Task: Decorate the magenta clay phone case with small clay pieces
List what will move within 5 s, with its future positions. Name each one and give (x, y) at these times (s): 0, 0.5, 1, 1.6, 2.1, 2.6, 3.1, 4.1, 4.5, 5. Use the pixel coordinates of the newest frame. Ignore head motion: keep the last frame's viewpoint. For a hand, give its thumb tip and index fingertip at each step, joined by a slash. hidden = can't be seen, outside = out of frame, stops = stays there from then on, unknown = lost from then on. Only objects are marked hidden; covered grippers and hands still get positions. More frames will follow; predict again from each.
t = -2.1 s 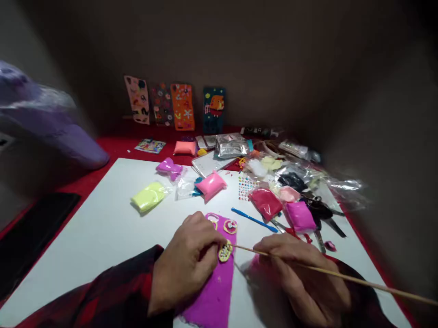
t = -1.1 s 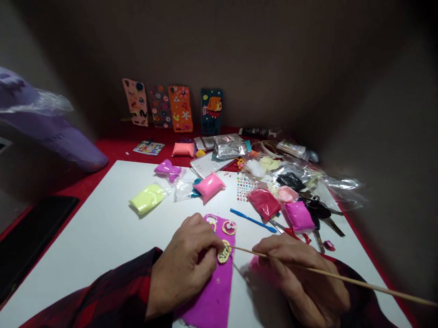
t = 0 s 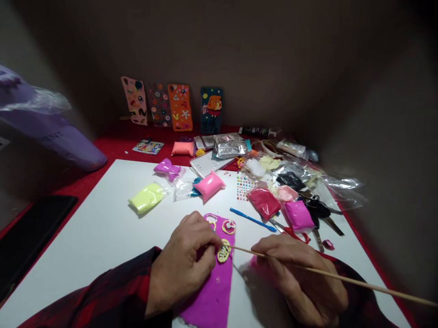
thin wooden skewer: (328, 274) (328, 273) (321, 269) (289, 262) (237, 238) (244, 249) (247, 233) stops
left hand: (210, 245)/(222, 255) (211, 243)/(224, 253) (216, 234)/(222, 238) (204, 221)/(208, 217) (206, 237)/(206, 221) (240, 301)/(244, 274) (193, 194)/(196, 192) (118, 160)/(129, 166) (124, 161)/(131, 183) (147, 175)/(155, 177)
right hand: (271, 263)/(267, 257) (274, 264)/(271, 256) (276, 258)/(273, 253) (259, 220)/(250, 219) (253, 250)/(244, 236) (257, 318)/(251, 323) (250, 189)/(249, 195) (332, 230)/(327, 232) (343, 234)/(336, 247) (355, 228)/(335, 226)

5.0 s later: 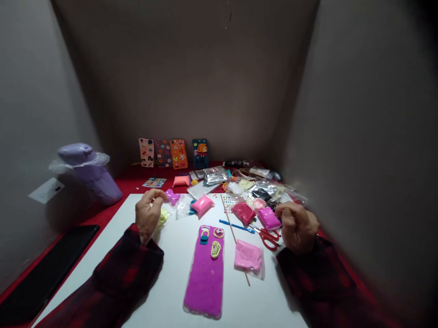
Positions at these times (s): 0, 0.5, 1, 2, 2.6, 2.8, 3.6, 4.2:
left hand: (161, 197)/(166, 198) (169, 198)/(167, 199) (169, 197)/(168, 195) (164, 203)/(173, 193) (168, 206)/(180, 197) (171, 204)/(180, 196) (173, 199)/(179, 196) (153, 188)/(154, 183)
right hand: (284, 210)/(277, 212) (273, 208)/(278, 211) (280, 209)/(277, 214) (292, 202)/(285, 210) (290, 202)/(284, 211) (289, 202)/(282, 210) (263, 215)/(263, 221) (255, 259)/(244, 246)

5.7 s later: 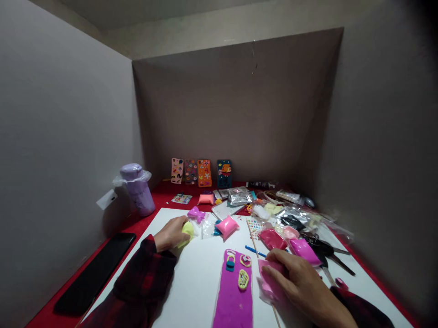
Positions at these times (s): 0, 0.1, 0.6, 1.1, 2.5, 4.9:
left hand: (187, 235)/(189, 229) (187, 231)/(188, 229) (196, 219)/(202, 213) (197, 217)/(200, 216) (196, 213)/(198, 207) (203, 222)/(202, 223)
right hand: (265, 263)/(270, 273) (267, 261)/(273, 273) (276, 254)/(275, 258) (277, 251)/(276, 255) (274, 250)/(274, 256) unknown

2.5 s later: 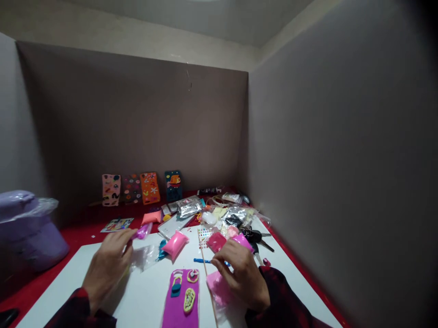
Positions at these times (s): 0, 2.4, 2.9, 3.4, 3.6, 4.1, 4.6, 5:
clear bag of white clay: (209, 218) (209, 218) (209, 218) (209, 218) (209, 218) (207, 221) (217, 221) (214, 253)
left hand: (135, 243)/(139, 234) (145, 252)/(144, 254) (145, 253)/(146, 252) (144, 252)/(146, 252) (146, 249)/(147, 253) (148, 249)/(147, 253) (148, 246)/(148, 248) (201, 248)/(197, 234)

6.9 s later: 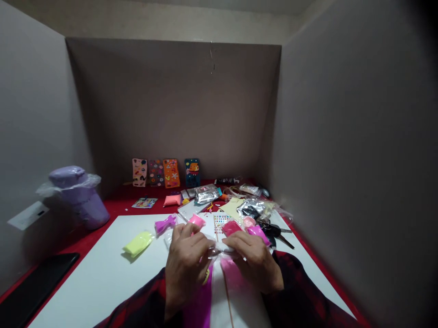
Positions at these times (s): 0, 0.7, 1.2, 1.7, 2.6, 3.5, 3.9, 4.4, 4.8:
clear bag of white clay: (219, 250) (228, 250) (242, 224) (239, 212) stops
left hand: (215, 247)/(216, 252) (218, 249)/(219, 254) (209, 231)/(207, 246) (211, 234)/(209, 237) (199, 225)/(197, 240) (211, 235)/(206, 261) (222, 250)/(214, 279) (220, 248)/(212, 274) (222, 252)/(214, 270)
right hand: (229, 249)/(222, 247) (229, 255)/(223, 253) (242, 225)/(240, 226) (246, 215)/(249, 202) (240, 233)/(231, 229) (230, 250)/(222, 246) (224, 262)/(217, 259) stops

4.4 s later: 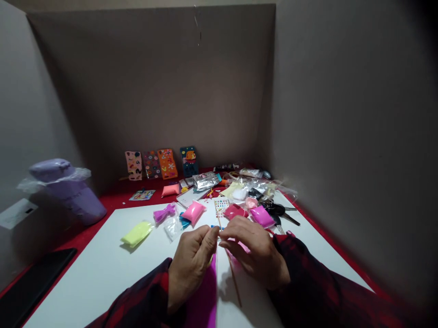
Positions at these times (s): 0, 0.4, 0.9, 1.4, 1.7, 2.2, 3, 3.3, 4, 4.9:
left hand: (219, 227)/(213, 255) (222, 231)/(215, 250) (220, 229)/(215, 248) (220, 229)/(215, 254) (218, 227)/(215, 258) (220, 229)/(215, 254) (219, 228)/(216, 255) (214, 225)/(221, 248) (220, 229)/(216, 253) (220, 230)/(217, 251)
right hand: (224, 242)/(220, 239) (226, 242)/(219, 239) (227, 238)/(221, 241) (227, 239)/(225, 245) (224, 247)/(219, 235) (224, 243)/(220, 241) (226, 241)/(222, 236) (227, 239)/(224, 239) (226, 244)/(223, 241) (227, 241)/(225, 248)

